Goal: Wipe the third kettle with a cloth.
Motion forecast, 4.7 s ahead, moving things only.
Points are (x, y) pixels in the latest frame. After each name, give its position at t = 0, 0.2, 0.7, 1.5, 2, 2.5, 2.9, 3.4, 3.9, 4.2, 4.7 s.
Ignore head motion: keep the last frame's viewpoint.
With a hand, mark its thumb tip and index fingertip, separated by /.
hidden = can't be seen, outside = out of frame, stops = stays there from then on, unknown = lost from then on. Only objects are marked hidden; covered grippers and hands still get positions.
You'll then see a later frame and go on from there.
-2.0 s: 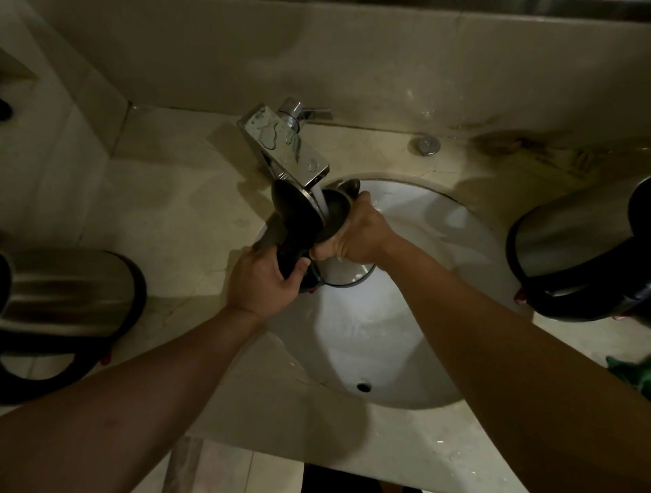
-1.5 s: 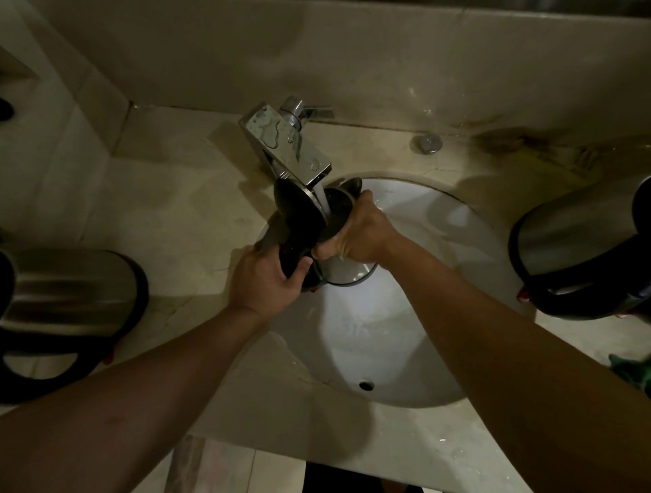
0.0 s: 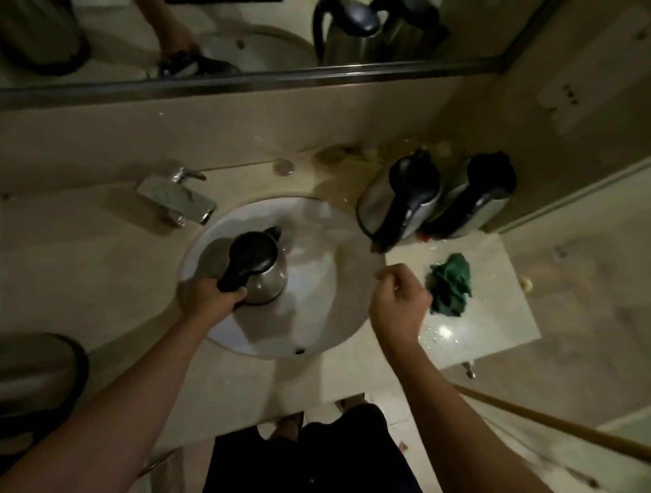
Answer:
steel kettle with black handle: (256, 267) (266, 268) (217, 322) (189, 333) (187, 316) (144, 327) (109, 340) (112, 335) (56, 349) (27, 354) outside
green cloth: (449, 285) (448, 279) (410, 297) (308, 258) (261, 259) (214, 269) (162, 261) (220, 228) (152, 254) (158, 227) (214, 191)
left hand: (246, 289)/(231, 291) (261, 284)/(251, 290) (204, 346)/(196, 335) (179, 369)/(166, 350) (179, 337)/(184, 339) (139, 343)/(170, 349) (117, 353)/(128, 377) (121, 354)/(119, 382) (75, 363)/(83, 391) (32, 373)/(41, 414) outside
right hand: (389, 275)/(376, 272) (446, 300)/(464, 271) (401, 307)/(404, 306) (297, 259)/(294, 260) (234, 265)/(253, 257) (175, 329)/(163, 271) (127, 314)/(124, 239) (187, 245)/(174, 229) (100, 335)/(67, 265) (115, 263)/(120, 198) (198, 199)/(172, 207)

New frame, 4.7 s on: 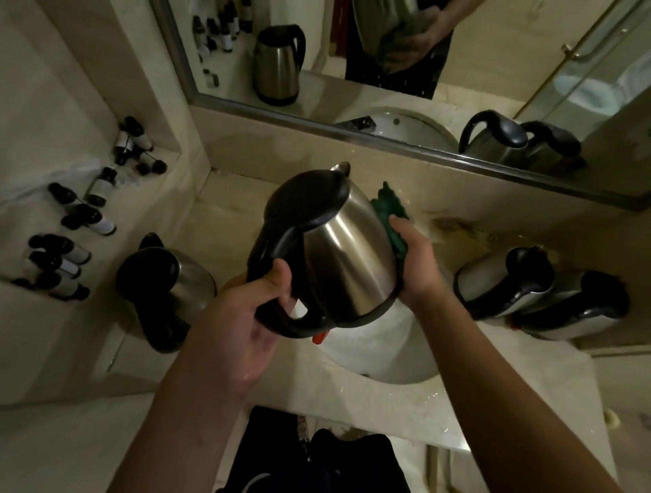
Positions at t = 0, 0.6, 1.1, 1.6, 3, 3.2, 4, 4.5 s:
steel kettle with black handle: (331, 249) (341, 232) (344, 244) (372, 237) (350, 259) (345, 255) (409, 269) (418, 291)
green cloth: (389, 217) (350, 324) (409, 231) (371, 327) (401, 195) (392, 232) (455, 174) (472, 182)
left hand: (288, 269)/(279, 289) (307, 249)/(296, 266) (334, 290)/(332, 275) (331, 281)/(316, 283) (340, 291)/(345, 282) (335, 288)/(346, 272) (338, 269)/(319, 282) (339, 271)/(308, 267)
right hand: (398, 218)/(370, 217) (349, 275)/(318, 271) (406, 232)/(390, 218) (367, 273)/(351, 272) (401, 205)/(381, 191) (375, 265)/(373, 214) (449, 196)/(416, 174) unknown

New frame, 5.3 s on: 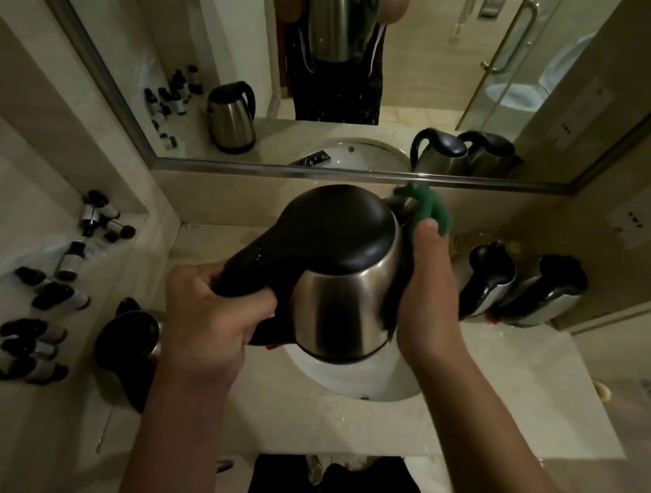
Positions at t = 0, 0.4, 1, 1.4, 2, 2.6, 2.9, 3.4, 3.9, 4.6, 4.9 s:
steel kettle with black handle: (339, 272) (320, 313) (336, 307) (340, 295) (331, 249) (340, 242) (356, 234) (332, 244) (314, 259) (374, 296) (434, 338)
green cloth: (422, 210) (289, 235) (366, 237) (415, 239) (377, 247) (406, 243) (406, 257) (405, 277) (367, 246) (464, 293) (493, 307)
left hand: (274, 300)/(253, 325) (298, 312)/(288, 328) (256, 325)/(230, 337) (265, 319)/(252, 336) (307, 267)/(301, 268) (293, 272)/(273, 287) (302, 269)/(284, 284) (301, 286)/(286, 302) (302, 302)/(308, 319) (319, 332)/(295, 351) (412, 364)/(402, 366)
right hand: (424, 220)/(391, 207) (281, 245)/(270, 232) (337, 281)/(365, 281) (439, 230)/(396, 223) (367, 262)/(388, 215) (406, 229)/(383, 230) (366, 265)/(341, 259) (401, 250)/(365, 252) (325, 294)/(333, 242) (396, 239)/(386, 246) (505, 298)/(459, 291)

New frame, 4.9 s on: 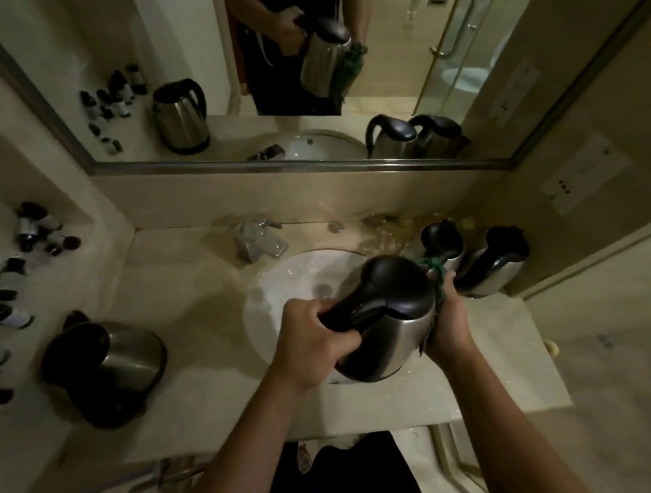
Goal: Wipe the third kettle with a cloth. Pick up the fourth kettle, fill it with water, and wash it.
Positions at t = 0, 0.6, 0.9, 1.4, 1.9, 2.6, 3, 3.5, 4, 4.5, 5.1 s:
steel kettle with black handle: (387, 315) (478, 345) (478, 350) (512, 330) stops
steel kettle with black handle: (104, 366) (104, 366) (104, 366) (104, 366) (104, 366) (163, 344) (287, 325) (297, 311) (304, 314) (294, 311) (290, 303)
green cloth: (434, 280) (535, 323) (535, 326) (470, 389) (476, 365) (476, 365) (476, 365) (476, 365) (476, 365) (476, 365) hidden
left hand: (353, 340)/(341, 343) (480, 344)/(468, 342) (476, 351)/(472, 351) (501, 351)/(493, 333) (235, 348)/(233, 337) (140, 371)/(117, 356) (254, 335)/(236, 311) (267, 310)/(264, 293) (271, 309)/(260, 306) (269, 312)/(253, 310) (267, 304)/(251, 307)
right hand: (443, 269)/(404, 268) (541, 316)/(520, 315) (550, 311)/(523, 320) (494, 348)/(480, 355) (337, 313)/(327, 318) (284, 322)/(271, 328) (311, 308)/(301, 308) (310, 265)/(302, 268) (267, 204)/(267, 228) (277, 306)/(297, 271) (279, 304)/(296, 267)

